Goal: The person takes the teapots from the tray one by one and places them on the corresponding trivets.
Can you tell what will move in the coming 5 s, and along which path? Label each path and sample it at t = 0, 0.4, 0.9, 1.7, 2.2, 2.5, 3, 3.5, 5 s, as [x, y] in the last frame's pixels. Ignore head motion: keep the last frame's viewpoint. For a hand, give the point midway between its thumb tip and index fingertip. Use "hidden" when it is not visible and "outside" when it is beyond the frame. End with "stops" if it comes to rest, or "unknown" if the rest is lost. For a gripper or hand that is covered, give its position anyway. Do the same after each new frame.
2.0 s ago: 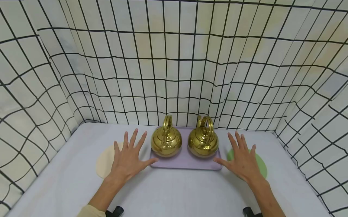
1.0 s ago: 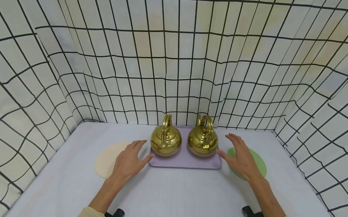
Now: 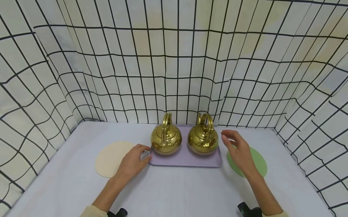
gold metal teapot: [203, 138] [203, 138] [203, 138] [203, 138] [203, 138] [202, 138] [202, 138] [205, 139] [216, 138]
right hand: [215, 134] [214, 132] [210, 132] [205, 132] [204, 132] [203, 131] [202, 132] [204, 133] [217, 132]

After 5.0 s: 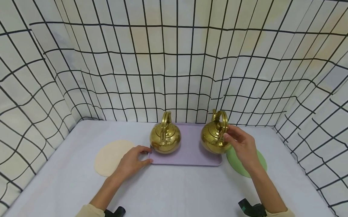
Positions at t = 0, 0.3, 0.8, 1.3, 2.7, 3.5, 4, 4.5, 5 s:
gold metal teapot: [216, 137] [218, 137] [222, 138] [226, 139] [237, 142] [244, 146] [247, 148] [250, 150] [252, 152]
right hand: [216, 130] [219, 130] [223, 132] [227, 132] [239, 136] [247, 139] [251, 142] [254, 144] [256, 147]

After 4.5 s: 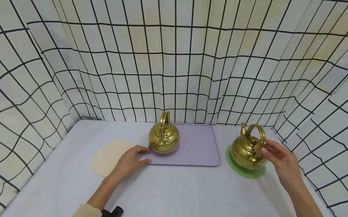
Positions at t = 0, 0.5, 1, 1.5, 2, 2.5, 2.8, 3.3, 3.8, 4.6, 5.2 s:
right hand: [253, 144] [254, 148] [255, 147] [256, 147] [255, 148] [257, 149] [257, 147] [260, 140] [258, 135] [233, 138] [219, 140]

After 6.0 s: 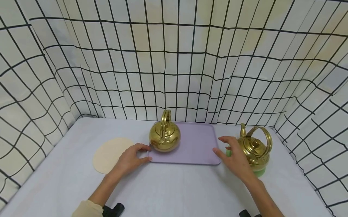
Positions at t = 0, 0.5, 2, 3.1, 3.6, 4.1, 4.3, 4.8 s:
right hand: [209, 144] [206, 145] [196, 156] stops

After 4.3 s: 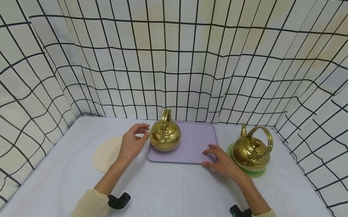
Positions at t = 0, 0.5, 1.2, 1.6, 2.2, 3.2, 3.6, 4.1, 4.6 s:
left hand: [143, 129] [148, 128] [154, 126] [155, 126] [156, 126] [158, 125] [158, 125] [155, 122] [149, 121]

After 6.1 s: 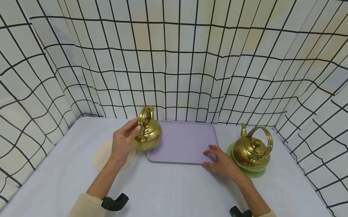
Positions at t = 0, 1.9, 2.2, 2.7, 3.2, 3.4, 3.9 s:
gold metal teapot: [147, 133] [134, 139] [131, 139] [126, 140] [120, 143] [118, 144] [115, 146]
left hand: [134, 122] [117, 125] [114, 126] [107, 127] [101, 129] [99, 130] [95, 133]

